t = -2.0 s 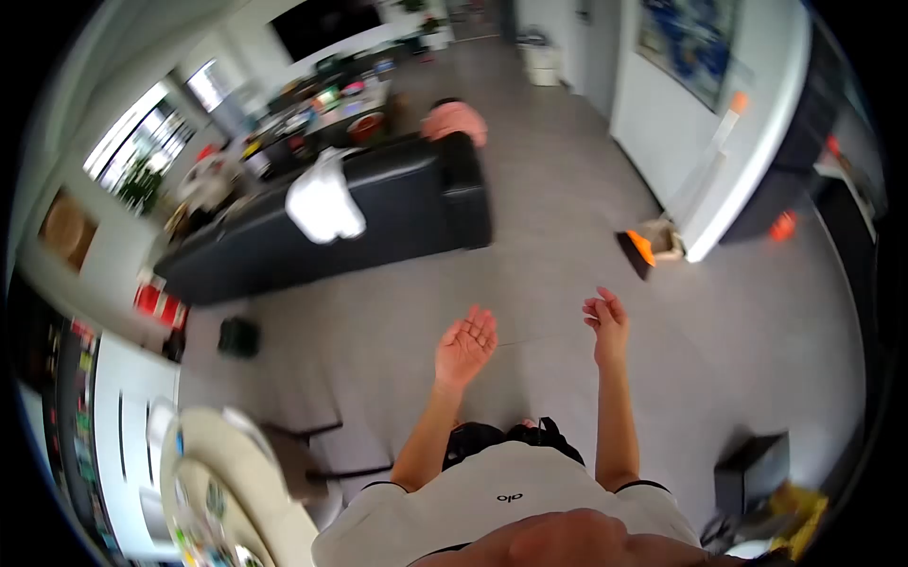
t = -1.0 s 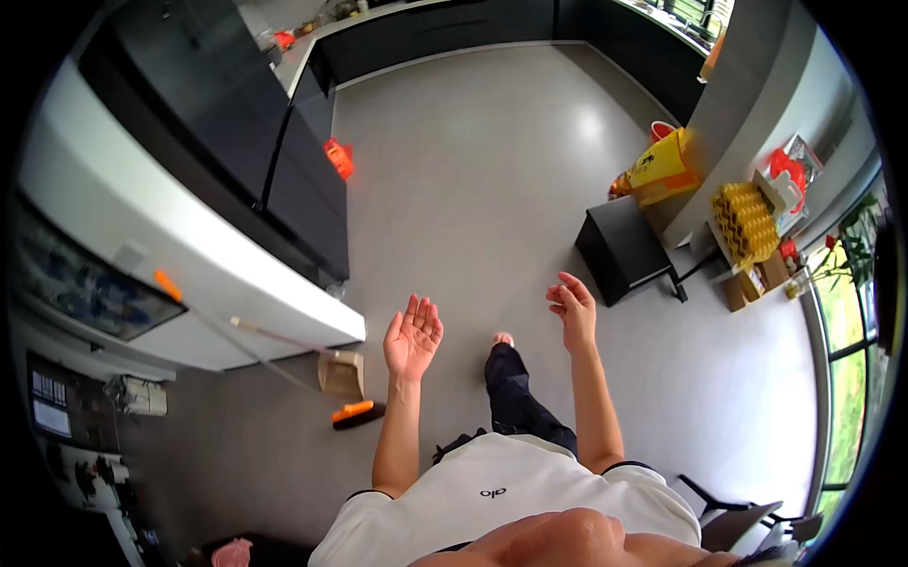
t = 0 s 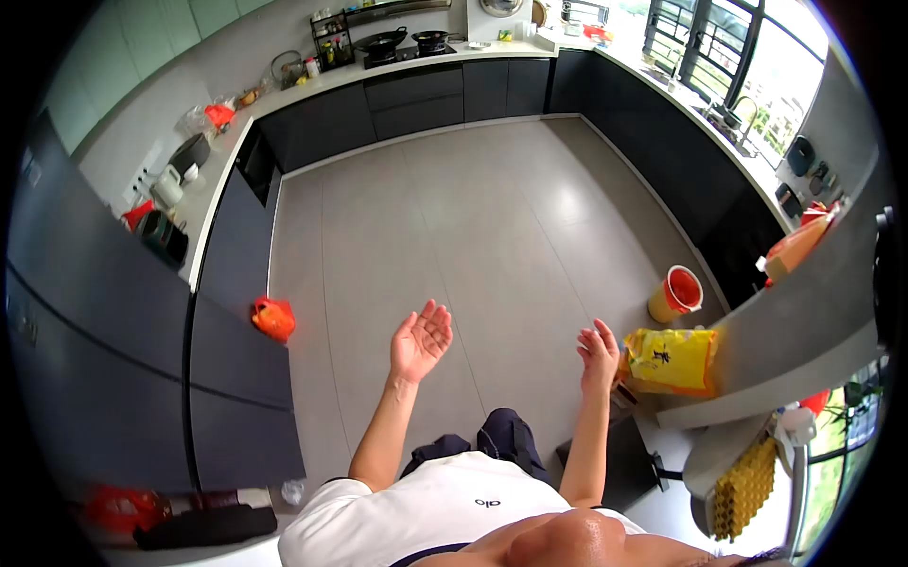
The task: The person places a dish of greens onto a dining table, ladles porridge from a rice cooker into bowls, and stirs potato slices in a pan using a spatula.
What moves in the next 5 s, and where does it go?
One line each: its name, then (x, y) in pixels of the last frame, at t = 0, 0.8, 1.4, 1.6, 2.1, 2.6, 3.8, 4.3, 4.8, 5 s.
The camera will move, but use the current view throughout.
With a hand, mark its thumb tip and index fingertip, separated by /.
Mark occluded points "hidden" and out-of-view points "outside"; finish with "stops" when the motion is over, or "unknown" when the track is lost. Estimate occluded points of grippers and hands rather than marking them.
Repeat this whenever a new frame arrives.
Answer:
left hand: (414, 314)/(431, 303) (422, 129)/(429, 123) (452, 67)/(457, 64) (466, 52)/(472, 50) (511, 36)/(516, 35) (565, 23)/(569, 24) (592, 20)/(586, 18) stops
right hand: (593, 333)/(595, 322) (513, 114)/(512, 112) (524, 75)/(525, 75) (527, 58)/(527, 59) (556, 48)/(557, 48) (600, 41)/(601, 41) (606, 23)/(608, 26) stops

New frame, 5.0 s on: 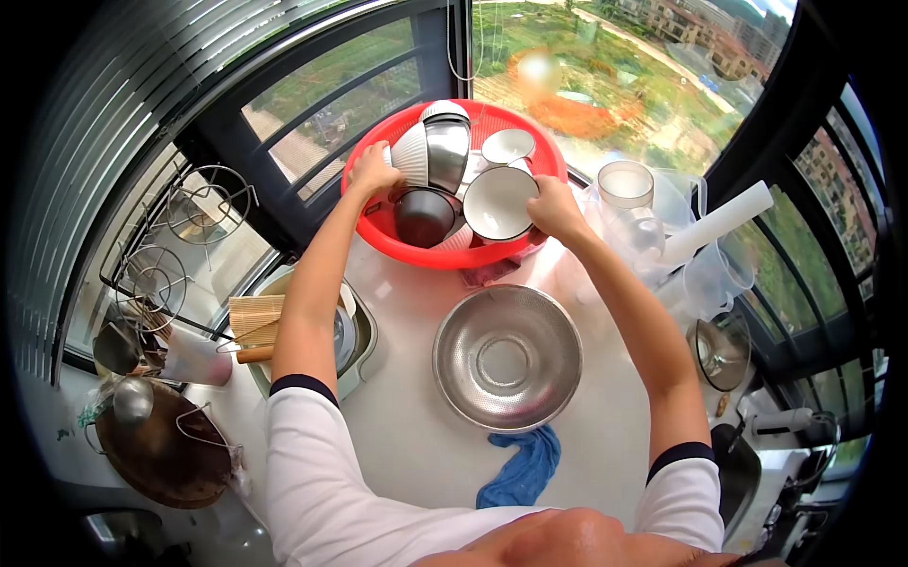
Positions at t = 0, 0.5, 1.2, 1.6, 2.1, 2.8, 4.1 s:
white bowl with dark rim: (501, 204) (539, 281) (702, 536) outside hidden hidden hidden
left hand: (397, 179)/(384, 144) (356, 137)/(349, 126) (714, 502)/(720, 489) outside unknown
right hand: (529, 205)/(525, 198) (576, 283)/(560, 266) (723, 549)/(720, 537) unknown

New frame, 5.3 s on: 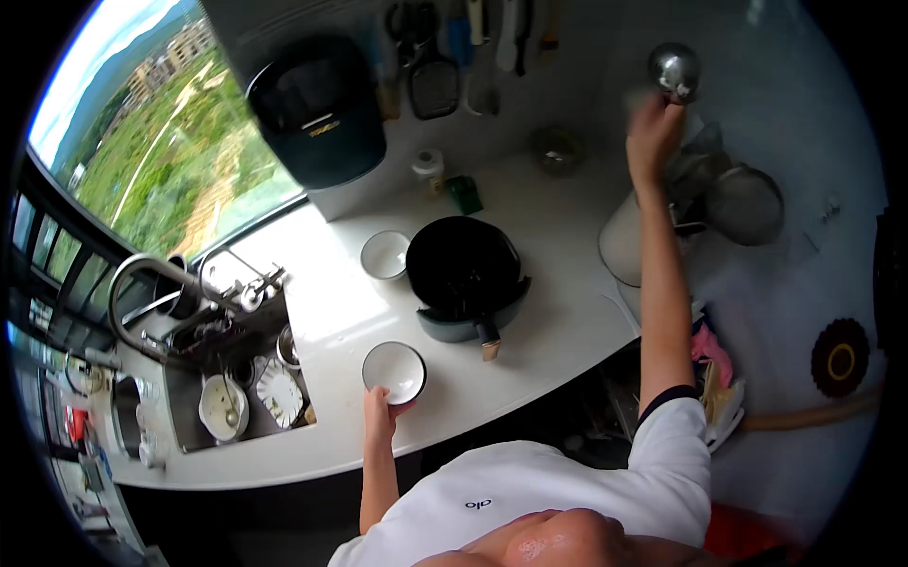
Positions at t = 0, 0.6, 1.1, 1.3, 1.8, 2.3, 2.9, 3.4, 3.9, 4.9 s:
white bowl with dark rim: (393, 373) (369, 425) outside outside outside hidden hidden hidden hidden hidden
white bowl with dark rim: hidden (374, 425) outside outside hidden hidden hidden hidden hidden hidden
steel ladle: (667, 111) (414, 341) (296, 563) outside outside hidden hidden hidden hidden hidden
left hand: (387, 390)/(393, 376) (368, 444)/(369, 424) outside outside outside unknown
right hand: (649, 94)/(652, 97) (395, 245)/(375, 253) (265, 549)/(270, 555) outside outside unknown

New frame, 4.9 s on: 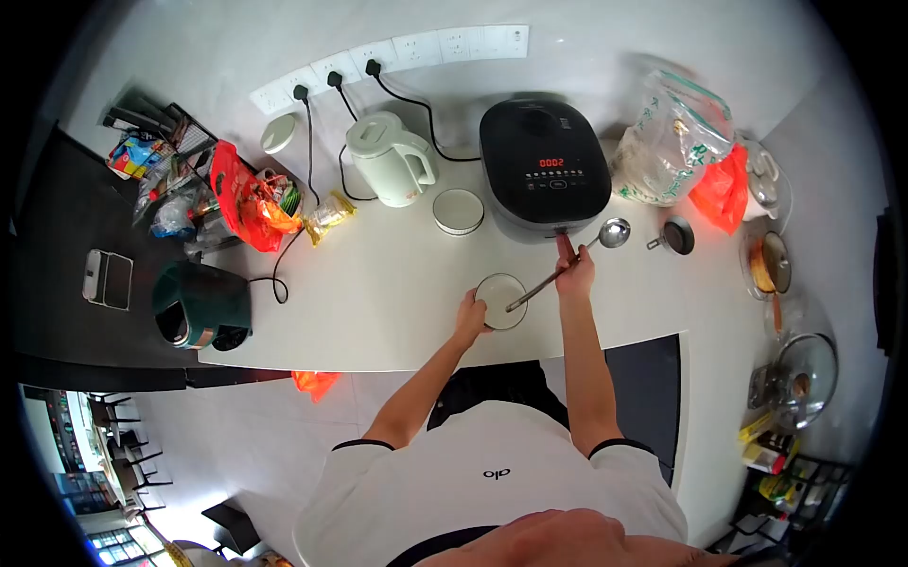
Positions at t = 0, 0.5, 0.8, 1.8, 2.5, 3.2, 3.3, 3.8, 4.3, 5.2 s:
white bowl with dark rim: (499, 302) (503, 288) (503, 288) (503, 288) (486, 273) (460, 241) (459, 240) (461, 235) (473, 217) (533, 167)
steel ladle: (569, 265) (591, 272) (604, 281) (660, 279) (590, 182) (579, 193) (589, 192) (601, 194) (601, 196) (585, 176)
left hand: (484, 304)/(479, 288) (466, 260)/(447, 252) (414, 113)/(394, 91) (498, 273)/(481, 257) (467, 285)/(459, 265) (445, 255)/(443, 243) (445, 253)/(443, 241) (446, 249)/(442, 235) (454, 221)/(447, 215) (511, 163)/(507, 166)
right hand: (586, 248)/(577, 243) (600, 252)/(594, 249) (608, 265)/(608, 257) (657, 250)/(648, 250) (584, 176)/(580, 172) (574, 191)/(569, 188) (586, 193)/(581, 187) (591, 187)/(590, 185) (609, 190)/(601, 191) (602, 213)/(593, 194)

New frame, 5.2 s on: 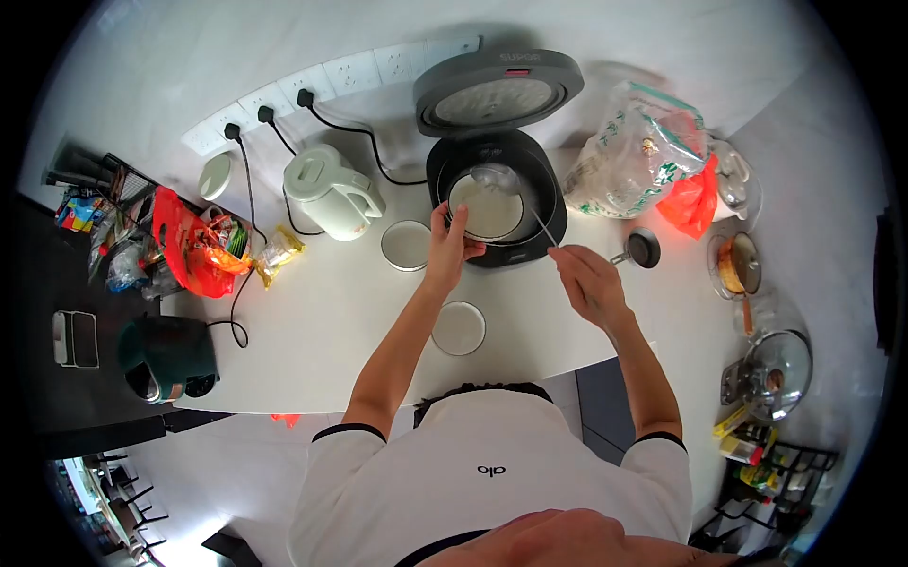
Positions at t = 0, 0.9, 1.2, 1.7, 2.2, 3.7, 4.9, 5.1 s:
white bowl with dark rim: (485, 206) (426, 225) (429, 226) (475, 213) (473, 220) (369, 341) stops
white bowl with dark rim: (458, 329) (458, 329) (458, 329) (458, 329) (458, 329) (458, 329) (467, 237) (486, 213)
steel ladle: (543, 230) (567, 233) (569, 229) (590, 210) (537, 238) (550, 216) (594, 204) (587, 226)
left hand: (461, 206)/(457, 203) (404, 233)/(403, 228) (408, 234)/(405, 229) (453, 213)/(445, 210) (447, 221)/(445, 216) (358, 352)/(359, 348) (448, 244)/(438, 232) (468, 223)/(461, 212)
right hand: (562, 269)/(552, 251) (557, 224)/(550, 224) (576, 221)/(567, 221) (604, 205)/(590, 202) (562, 280)/(555, 267) (553, 215)/(549, 210) (613, 194)/(598, 195) (593, 228)/(582, 220)

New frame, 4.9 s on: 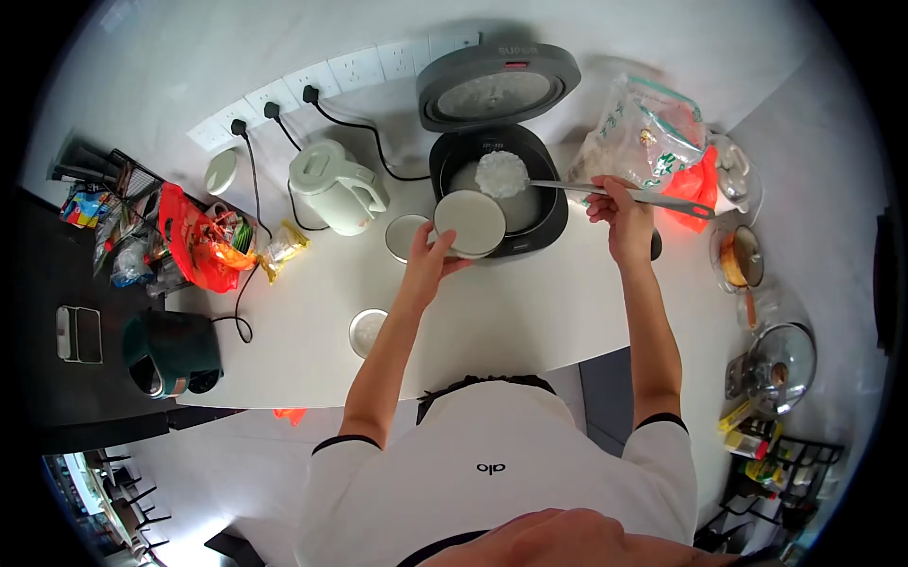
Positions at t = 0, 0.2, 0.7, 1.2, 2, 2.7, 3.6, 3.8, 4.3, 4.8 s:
white bowl with dark rim: (470, 224) (488, 201) (474, 207) (440, 223) (474, 210) (465, 218) (463, 229) (467, 230) (450, 285) (457, 334)
steel ladle: (593, 190) (586, 210) (590, 202) (562, 217) (592, 194) (582, 200) (583, 215) (532, 249) (551, 284) (671, 303)
left hand: (451, 232)/(441, 222) (470, 211)/(464, 202) (457, 217)/(451, 210) (424, 237)/(421, 228) (457, 217)/(451, 211) (447, 229)/(446, 219) (442, 237)/(444, 230) (444, 239)/(445, 229) (430, 297)/(429, 283) (441, 343)/(440, 331)
right hand: (611, 180)/(597, 182) (592, 211)/(581, 205) (611, 201)/(595, 200) (556, 208)/(551, 208) (603, 183)/(589, 183) (590, 196)/(579, 194) (601, 212)/(588, 212) (553, 278)/(547, 268) (582, 279)/(570, 279) (678, 312)/(674, 305)

